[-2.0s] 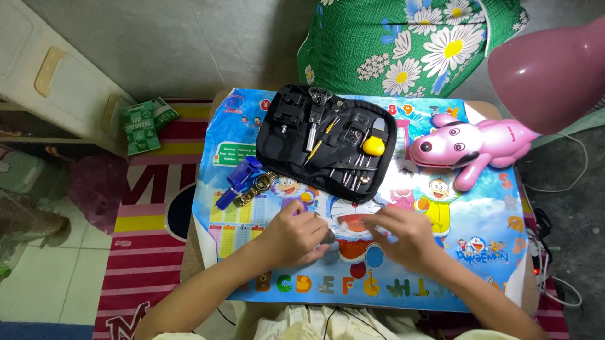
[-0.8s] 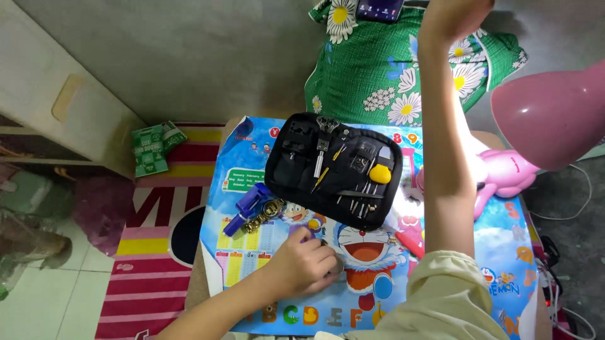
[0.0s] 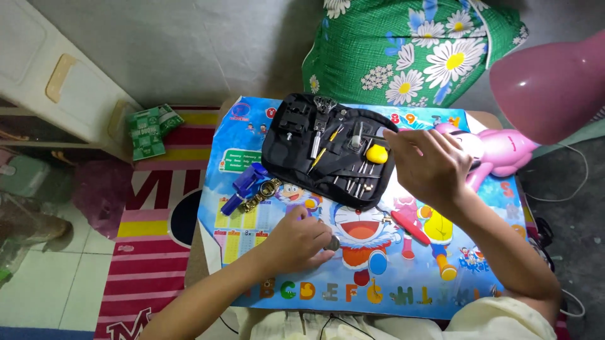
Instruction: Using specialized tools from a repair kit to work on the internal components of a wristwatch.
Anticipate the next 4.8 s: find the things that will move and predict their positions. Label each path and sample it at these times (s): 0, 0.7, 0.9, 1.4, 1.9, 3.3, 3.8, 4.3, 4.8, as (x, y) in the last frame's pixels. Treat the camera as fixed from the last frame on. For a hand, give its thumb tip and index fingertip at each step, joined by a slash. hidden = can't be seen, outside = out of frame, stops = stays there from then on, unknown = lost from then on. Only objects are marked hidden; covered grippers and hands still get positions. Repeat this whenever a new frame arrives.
metal tweezers: (378, 138) (354, 244) (368, 175) hidden hidden hidden hidden hidden (368, 41)
small white cotton wad: (355, 141) (333, 242) (345, 169) hidden hidden hidden hidden hidden (346, 37)
right hand: (393, 142)/(389, 142) (370, 241)/(360, 239) (382, 166)/(374, 165) outside outside/(406, 0) unknown

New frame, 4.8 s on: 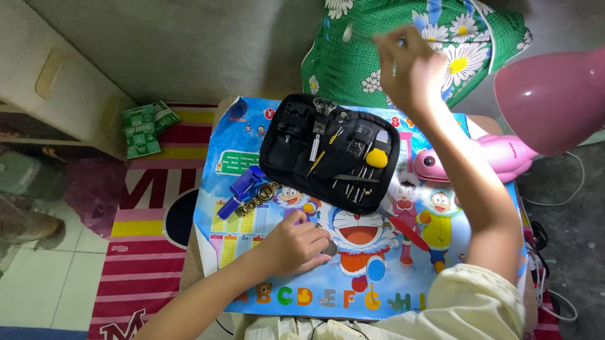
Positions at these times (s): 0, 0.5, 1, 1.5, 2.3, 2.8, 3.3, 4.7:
metal tweezers: (371, 39) (359, 221) (348, 250) (346, 249) (356, 267) (363, 250) (368, 236) (347, 250)
small white cotton wad: (348, 34) (337, 220) (328, 250) (327, 250) (339, 263) (346, 247) (351, 235) (329, 252)
round metal watch case back: (330, 248) (328, 246) (327, 247) (326, 248) (326, 265) (323, 253) (323, 253) (326, 258)
left hand: (330, 254)/(323, 247) (337, 258)/(323, 241) (329, 252)/(322, 242) (327, 253)/(321, 244) (327, 253)/(326, 254) (327, 230)/(324, 237) (310, 237)/(309, 243) (322, 272)/(327, 245)
right hand: (384, 44)/(379, 40) (368, 219)/(370, 221) (356, 247)/(351, 246) (358, 249)/(351, 244) (367, 268)/(362, 263) unknown

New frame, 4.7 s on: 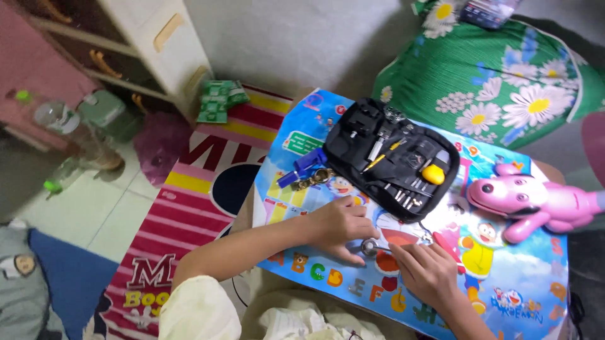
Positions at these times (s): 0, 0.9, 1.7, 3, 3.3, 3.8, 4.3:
left hand: (363, 260)/(375, 235) (365, 253)/(378, 239) (366, 249)/(377, 241) stops

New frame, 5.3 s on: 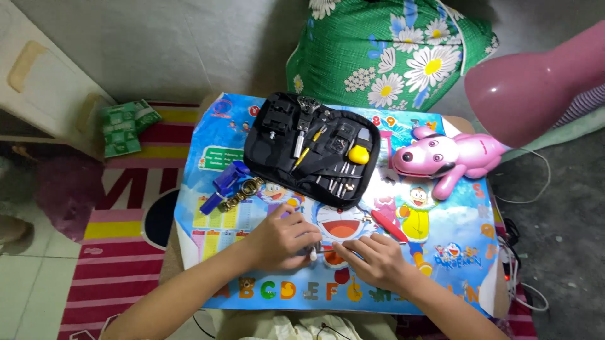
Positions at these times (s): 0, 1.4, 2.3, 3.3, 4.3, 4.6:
left hand: (311, 255)/(318, 239) (313, 271)/(330, 231) (312, 273)/(319, 229) (307, 258)/(318, 225) (306, 256)/(323, 230) (307, 256)/(322, 231)

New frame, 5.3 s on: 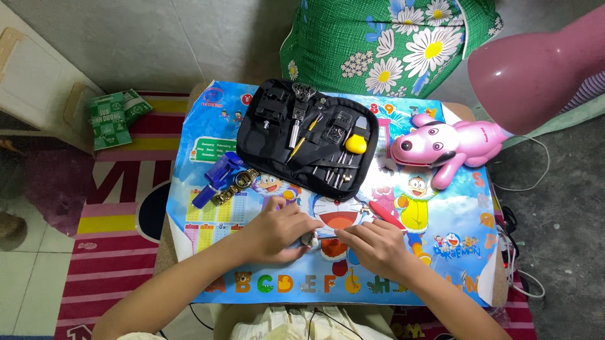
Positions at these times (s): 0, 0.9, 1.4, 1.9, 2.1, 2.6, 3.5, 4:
metal tweezers: (332, 237) (333, 237) (334, 236) (333, 237) (332, 237) (336, 229) (331, 221) (347, 238)
small white cotton wad: (314, 242) (314, 241) (315, 240) (314, 241) (314, 241) (315, 231) (310, 224) (325, 243)
left hand: (306, 245)/(321, 227) (306, 247)/(321, 226) (297, 222)/(317, 218) (226, 164)/(226, 164) (135, 134)/(142, 134) (145, 148)/(170, 166) (317, 240)/(297, 229) (318, 249)/(317, 228)
right hand: (347, 236)/(338, 231) (347, 237)/(338, 233) (343, 236)/(339, 231) (343, 236)/(337, 233) (342, 235)/(337, 233) (346, 227)/(342, 226) (344, 220)/(341, 220) (352, 242)/(343, 238)

